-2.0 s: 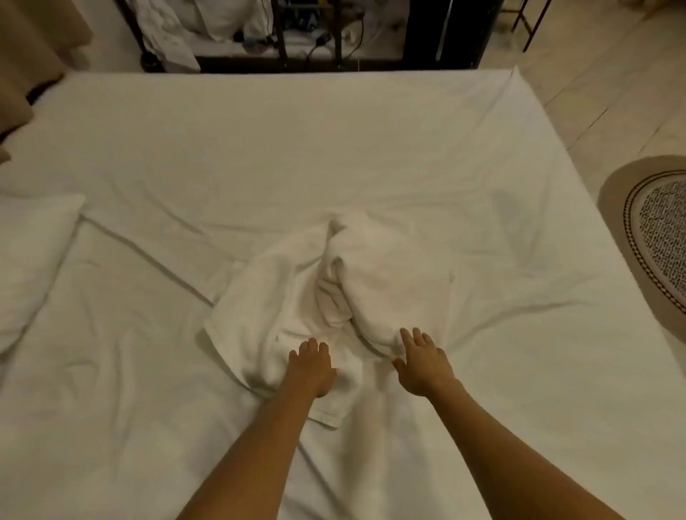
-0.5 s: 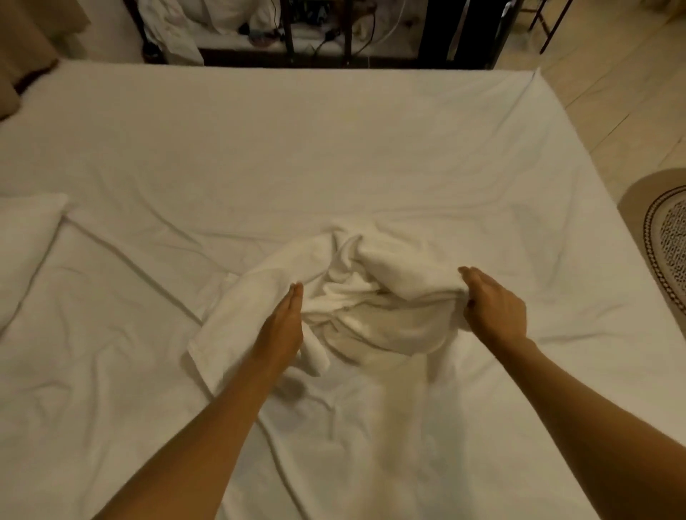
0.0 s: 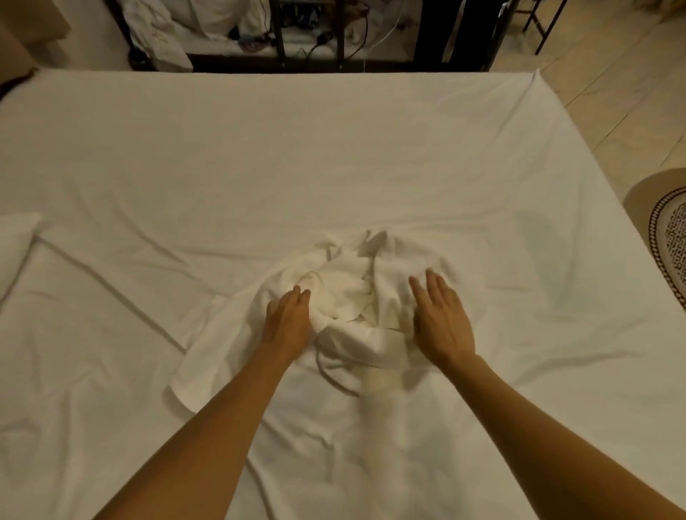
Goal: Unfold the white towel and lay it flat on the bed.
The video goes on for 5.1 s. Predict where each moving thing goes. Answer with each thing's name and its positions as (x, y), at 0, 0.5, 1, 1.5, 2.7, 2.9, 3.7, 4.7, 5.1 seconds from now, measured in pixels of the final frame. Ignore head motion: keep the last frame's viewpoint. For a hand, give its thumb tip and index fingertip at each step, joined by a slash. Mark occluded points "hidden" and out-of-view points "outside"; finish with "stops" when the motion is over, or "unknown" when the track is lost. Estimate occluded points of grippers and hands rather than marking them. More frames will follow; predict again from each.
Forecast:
white towel: (345, 306) (348, 306) (365, 280) (359, 280) (338, 279) (326, 280) (335, 283) (380, 231) outside
left hand: (303, 314)/(304, 282) (335, 312)/(330, 267) (303, 285)/(295, 269) (313, 291)/(309, 286) (205, 300)/(208, 272) (170, 311)/(173, 282) (79, 251)/(84, 247) (275, 88)/(275, 99) unknown
right hand: (425, 309)/(417, 272) (387, 314)/(412, 282) (506, 277)/(500, 260) (395, 306)/(391, 282) (448, 286)/(446, 265) (464, 290)/(459, 265) (631, 263)/(600, 233) (498, 115)/(495, 121) unknown

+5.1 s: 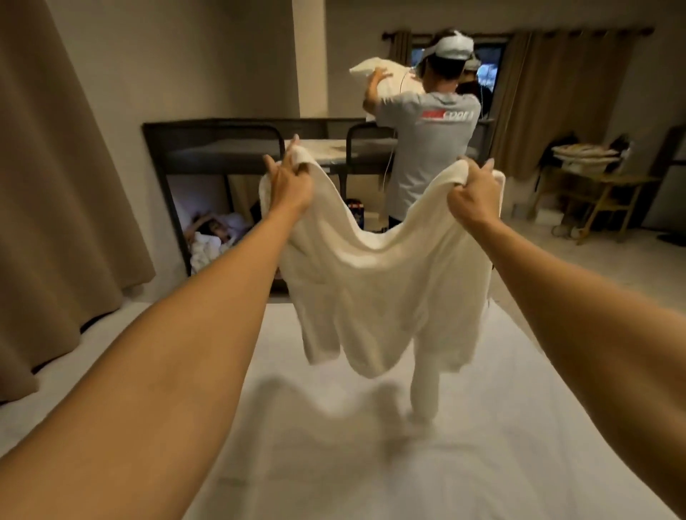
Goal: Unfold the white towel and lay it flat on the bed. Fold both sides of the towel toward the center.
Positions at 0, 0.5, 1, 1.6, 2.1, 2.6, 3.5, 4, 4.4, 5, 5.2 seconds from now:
white towel: (381, 281) (361, 374) (360, 500) (354, 498) (354, 511) outside outside outside stops
left hand: (300, 160)/(293, 139) (244, 359)/(246, 330) outside outside outside outside outside outside outside outside outside
right hand: (467, 186)/(464, 154) (487, 398)/(471, 362) outside outside outside outside outside outside outside outside outside

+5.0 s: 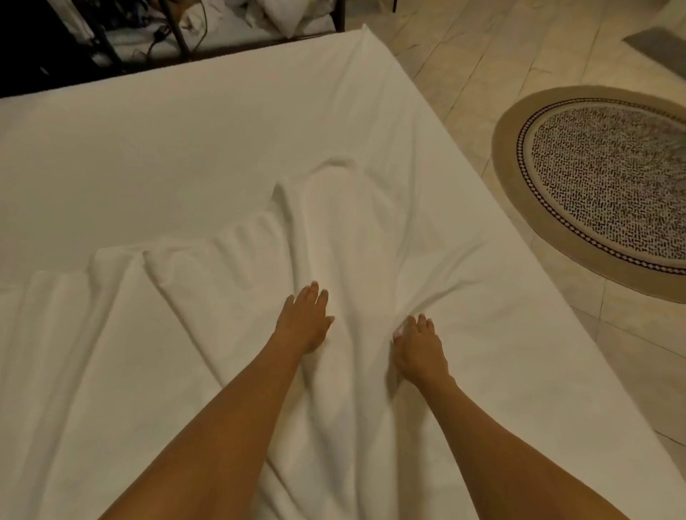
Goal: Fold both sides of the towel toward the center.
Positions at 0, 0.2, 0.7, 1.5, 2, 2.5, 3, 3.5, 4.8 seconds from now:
white towel: (198, 375) (198, 375) (198, 375) (175, 359) (146, 365) (168, 354) (168, 350) (182, 346) (314, 326)
left hand: (331, 311)/(324, 283) (358, 302)/(348, 274) (402, 293)/(379, 256) (287, 280)/(290, 255) (270, 315)/(273, 284) (312, 299)/(320, 274) (299, 290)/(306, 266) (312, 292)/(319, 279) (475, 276)/(472, 284)
right hand: (398, 331)/(413, 314) (388, 349)/(405, 333) (382, 351)/(399, 329) (314, 406)/(315, 361) (294, 404)/(304, 374) (337, 317)/(348, 297) (317, 295)/(319, 282) (336, 328)/(343, 321) (553, 363)/(545, 368)

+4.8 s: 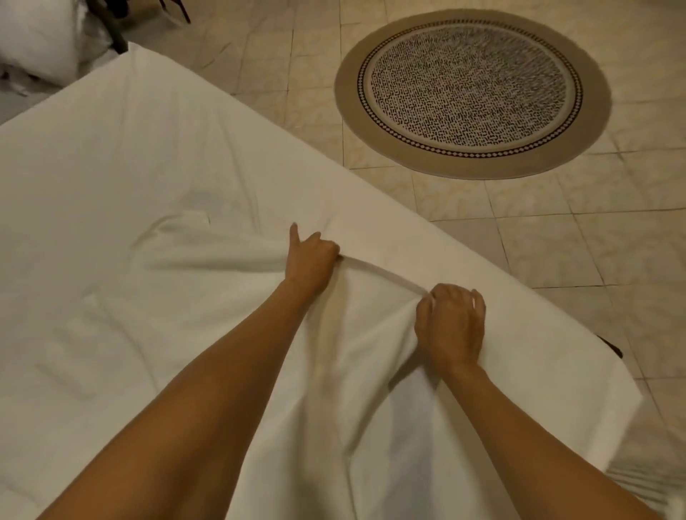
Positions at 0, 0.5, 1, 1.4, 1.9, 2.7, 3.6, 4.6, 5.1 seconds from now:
white towel: (193, 397) (246, 361) (255, 362) (263, 372) (272, 370) (272, 370) (197, 381) (181, 461) (181, 461)
left hand: (328, 250)/(334, 258) (390, 271)/(385, 242) (415, 290)/(405, 255) (424, 306)/(414, 268) (424, 302)/(413, 263) (239, 266)/(219, 242) (218, 202)/(209, 210) (252, 220)/(228, 204) (235, 250)/(219, 232)
right hand: (432, 298)/(431, 305) (464, 301)/(466, 295) (466, 321)/(472, 320) (475, 319)/(481, 322) (490, 320)/(497, 299) (351, 246)/(355, 228) (301, 246)/(307, 237) (288, 232)/(289, 208) (292, 239)/(296, 216)

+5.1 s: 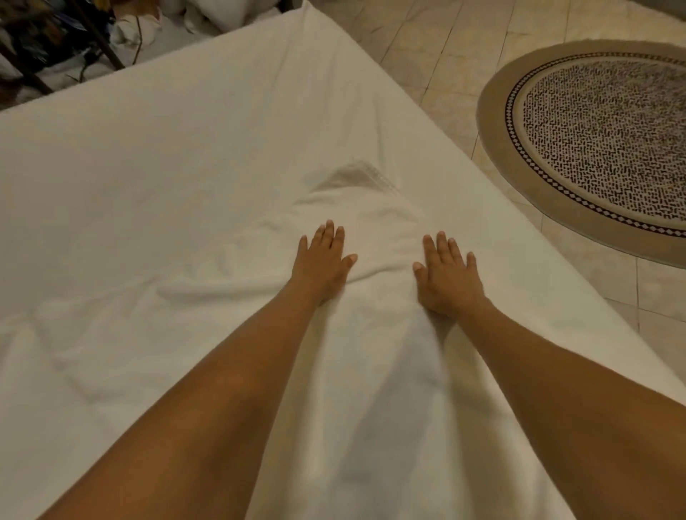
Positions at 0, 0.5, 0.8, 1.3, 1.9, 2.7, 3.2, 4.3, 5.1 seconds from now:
white towel: (204, 407) (204, 407) (204, 407) (204, 407) (204, 407) (236, 430) (173, 468) (149, 494) (149, 494)
left hand: (351, 253)/(338, 226) (262, 438)/(248, 388) outside outside outside outside outside outside outside
right hand: (420, 263)/(431, 237) (366, 468)/(388, 417) outside outside outside outside outside outside outside

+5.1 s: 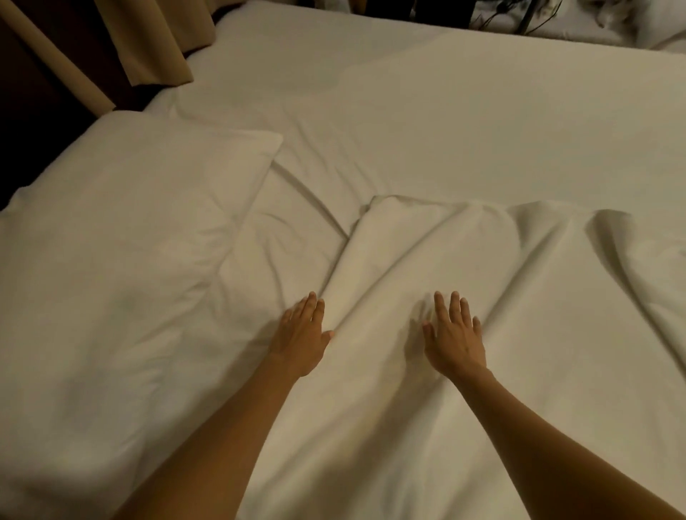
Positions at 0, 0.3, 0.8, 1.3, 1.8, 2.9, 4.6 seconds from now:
white towel: (525, 375) (525, 375) (502, 350) (513, 360) (508, 350) (409, 292) (439, 348)
left hand: (332, 325)/(320, 293) (335, 293)/(322, 268) (339, 275)/(337, 258) (366, 299)/(368, 299) (364, 311)/(365, 294) (307, 259)/(299, 240) (297, 225)/(313, 208)
right hand: (427, 319)/(442, 290) (404, 252)/(414, 224) (377, 217)/(382, 200) (436, 225)/(432, 228) (405, 237)/(411, 237) (331, 201)/(343, 182) (281, 383)/(293, 363)

